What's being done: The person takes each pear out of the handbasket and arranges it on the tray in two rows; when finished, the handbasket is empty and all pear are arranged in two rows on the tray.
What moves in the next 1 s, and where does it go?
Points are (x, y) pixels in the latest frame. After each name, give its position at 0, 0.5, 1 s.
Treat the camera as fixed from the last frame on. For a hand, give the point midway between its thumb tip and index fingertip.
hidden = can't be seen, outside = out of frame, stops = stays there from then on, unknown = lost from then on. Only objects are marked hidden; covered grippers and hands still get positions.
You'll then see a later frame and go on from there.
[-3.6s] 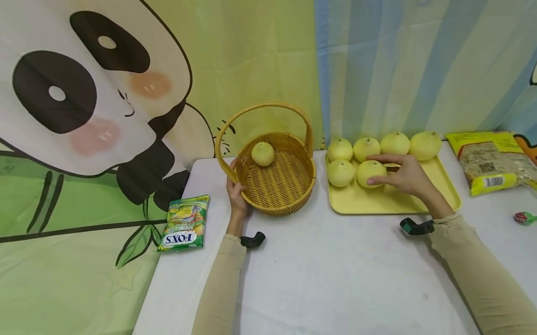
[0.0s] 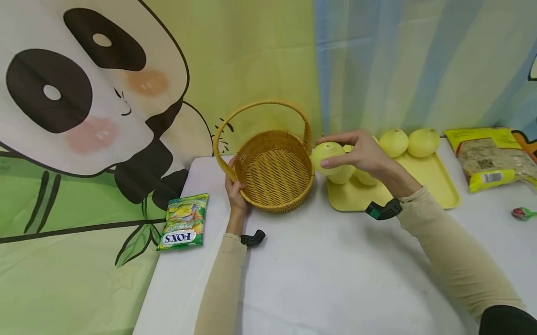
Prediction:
round yellow pear: (327, 158) (387, 148) (407, 162)
right hand: (319, 153) (380, 143) (402, 156)

